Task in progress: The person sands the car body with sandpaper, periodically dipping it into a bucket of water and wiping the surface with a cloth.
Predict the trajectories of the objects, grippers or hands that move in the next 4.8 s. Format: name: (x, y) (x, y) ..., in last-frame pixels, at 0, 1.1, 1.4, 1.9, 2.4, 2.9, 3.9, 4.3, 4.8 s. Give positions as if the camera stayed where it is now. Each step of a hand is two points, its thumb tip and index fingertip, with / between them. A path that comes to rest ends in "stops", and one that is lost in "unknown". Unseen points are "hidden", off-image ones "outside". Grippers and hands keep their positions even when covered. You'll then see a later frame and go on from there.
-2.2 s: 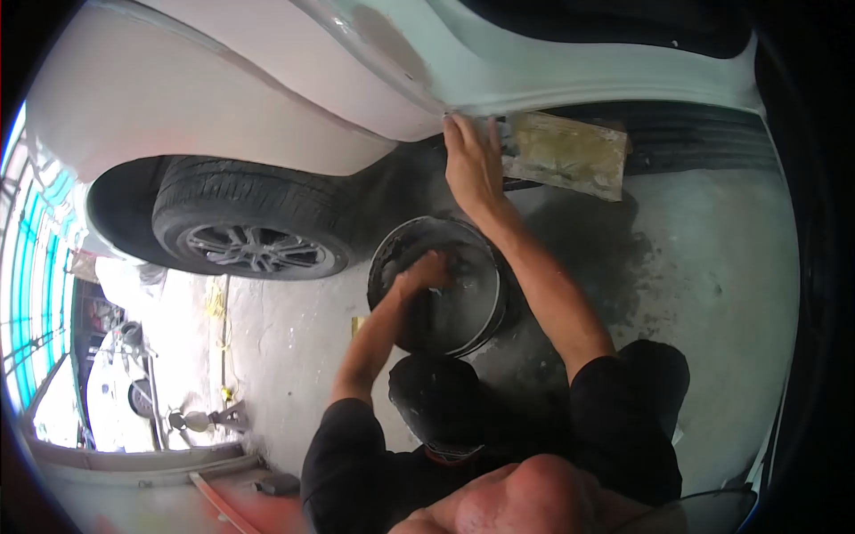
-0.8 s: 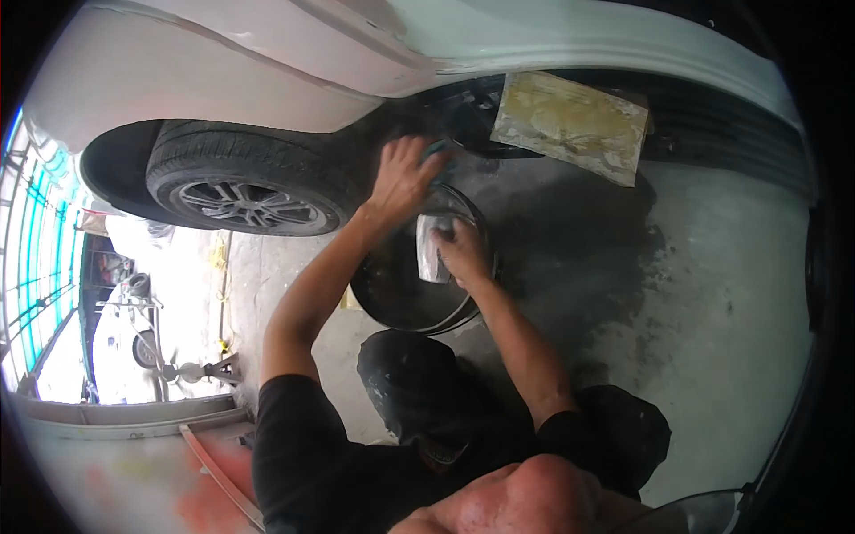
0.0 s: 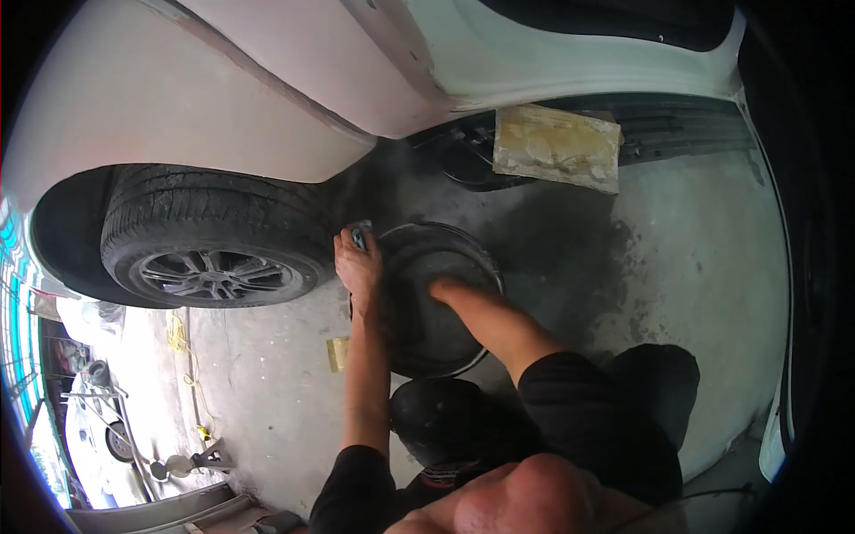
sanding block wrapped in gray sandpaper: hidden (442, 68) (437, 62) (418, 27) (434, 60) (394, 5) outside (428, 62) (412, 34)
right hand: (412, 277)/(410, 274) (411, 80)/(460, 54) (395, 71)/(450, 38) (380, 43)/(435, 6) (393, 60)/(424, 39) (356, 24)/(385, 4) (357, 22)/outside (396, 66)/(416, 51) (378, 36)/(400, 20)

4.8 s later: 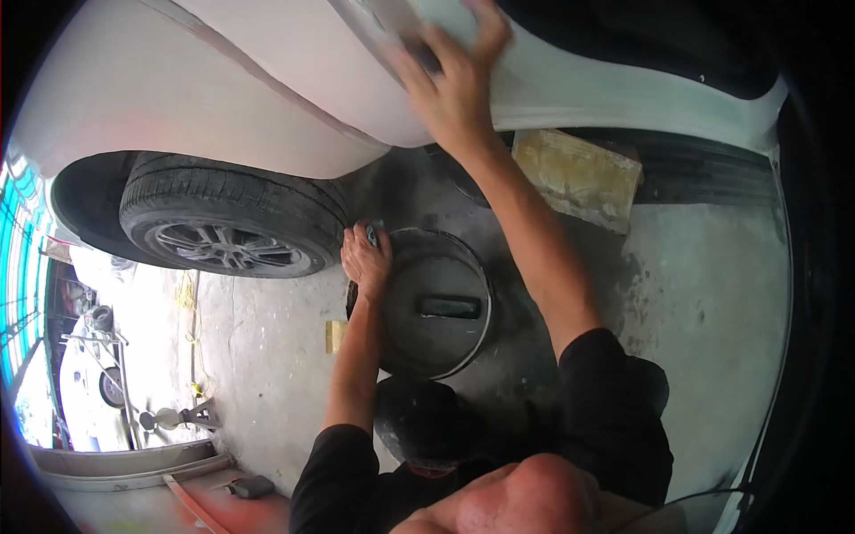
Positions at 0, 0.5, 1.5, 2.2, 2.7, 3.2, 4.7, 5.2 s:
sanding block wrapped in gray sandpaper: (423, 55) (427, 47) (457, 97) (452, 95) (453, 97) (464, 120) outside outside
right hand: (388, 55)/(413, 39) (396, 61)/(427, 44) (420, 88)/(446, 84) (419, 99)/(444, 97) (420, 90)/(442, 87) (425, 105)/(445, 105) outside outside

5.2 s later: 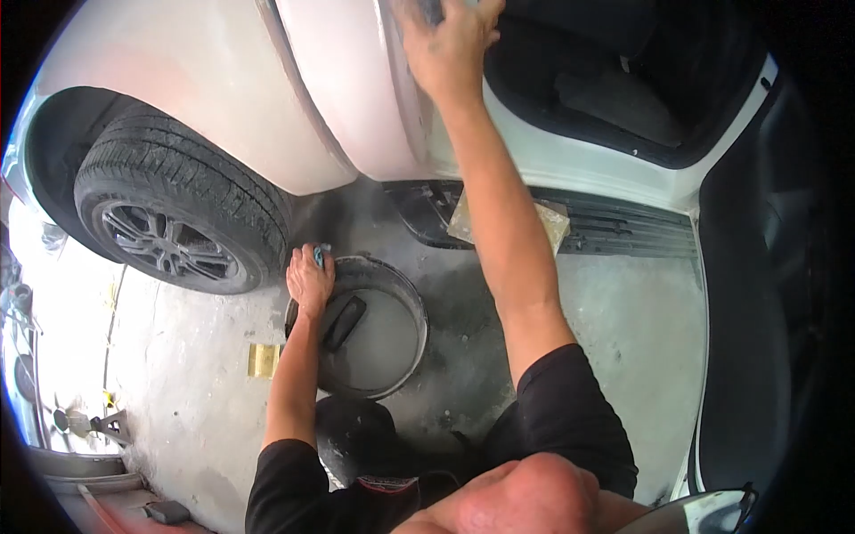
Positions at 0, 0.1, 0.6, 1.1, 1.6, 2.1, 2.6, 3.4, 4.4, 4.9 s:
sanding block wrapped in gray sandpaper: (430, 11) (433, 21) (438, 161) (428, 108) (436, 133) (422, 71) (430, 131) (467, 242) (453, 251) (430, 252)
small blue cloth: (319, 256) (320, 255) (322, 255) (320, 256) (322, 255) (322, 256) (321, 257) (346, 300) (335, 85) (386, 40)
left hand: (324, 255)/(313, 250) (325, 252)/(314, 249) (325, 254)/(315, 246) (325, 255)/(314, 248) (326, 254)/(315, 247) (329, 254)/(316, 246) (326, 256)/(316, 246) (358, 301)/(353, 286) (322, 105)/(365, 69) (381, 51)/(415, 30)
right hand: (384, 6)/outside (392, 15)/(416, 12) (415, 155)/(431, 156) (398, 115)/(417, 112) (406, 122)/(426, 116) (393, 81)/(414, 68) (402, 114)/(419, 110) (452, 231)/(466, 228) (439, 241)/(448, 251) (414, 247)/(424, 257)

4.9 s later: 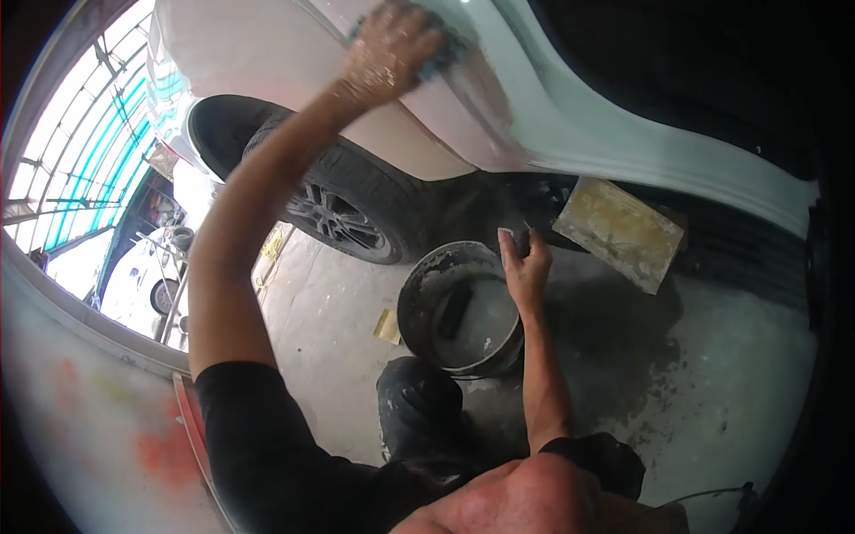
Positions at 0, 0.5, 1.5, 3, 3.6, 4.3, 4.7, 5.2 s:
sanding block wrapped in gray sandpaper: (520, 240) (538, 134) outside hidden (452, 23) (497, 96) (484, 70) (465, 31)
small blue cloth: (430, 48) (471, 248) (442, 259) stops
left hand: (433, 57)/(447, 35) (461, 249)/(478, 237) (437, 269)/(438, 249) (440, 268)/(438, 248) (440, 264)/(437, 246) (443, 250)/(437, 245) (441, 256)/(436, 248) (442, 260)/(437, 247)
right hand: (502, 232)/(515, 245) (508, 123)/(526, 120) outside outside (420, 33)/(453, 34) (468, 96)/(497, 94) (449, 76)/(481, 70) (436, 34)/(466, 22)

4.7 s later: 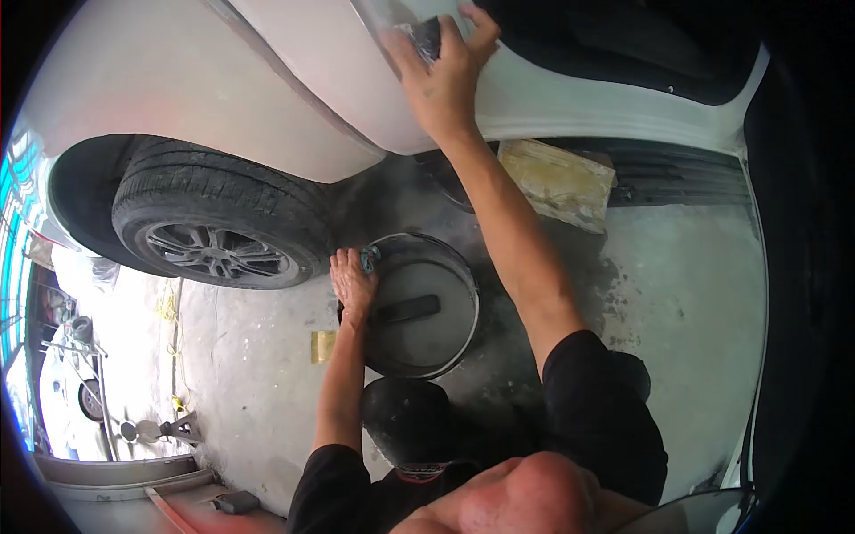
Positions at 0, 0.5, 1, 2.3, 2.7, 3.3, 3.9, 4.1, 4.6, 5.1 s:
sanding block wrapped in gray sandpaper: (425, 39) outside (400, 27) (392, 15) (409, 26) (413, 25) (423, 39) (427, 44) outside (393, 21)
small blue cloth: (369, 258) (369, 259) (369, 260) (369, 257) (371, 259) (419, 277) hidden hidden hidden hidden
left hand: (367, 260)/(358, 253) (369, 264)/(359, 252) (369, 268)/(360, 251) (367, 259)/(360, 250) (369, 259)/(361, 250) (422, 280)/(423, 264) (412, 313)/(413, 308) (413, 311)/(413, 304) (413, 312)/(414, 305) (418, 313)/(421, 301)
right hand: (381, 49)/(419, 38) outside (372, 29)/(397, 12) (365, 28)/outside (383, 32)/outside (391, 36)/(376, 2) outside (398, 49)/(392, 16) outside unknown

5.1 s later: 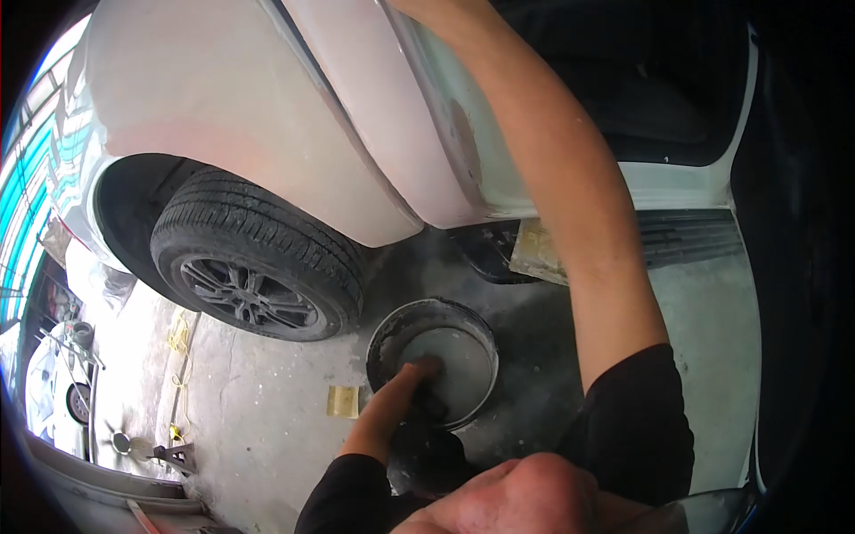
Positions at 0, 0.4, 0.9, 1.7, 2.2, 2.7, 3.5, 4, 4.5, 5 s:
sanding block wrapped in gray sandpaper: (455, 121) (465, 173) (528, 242) (475, 325) hidden hidden (490, 188) (481, 172) (466, 131) (487, 187)
small blue cloth: hidden (424, 325) (438, 292) (463, 228) (404, 297) stops
left hand: (436, 374)/(440, 363) (423, 322)/(424, 306) outside (472, 254)/(496, 241) (406, 295)/(403, 287) stops
right hand: outside (473, 184)/(465, 153) (526, 255)/(527, 233) (478, 307)/(476, 319) (436, 354)/(431, 351) (427, 349)/(425, 348) (462, 190)/(502, 177) (453, 173)/(486, 155) (435, 143)/(471, 124) (459, 190)/(490, 176)

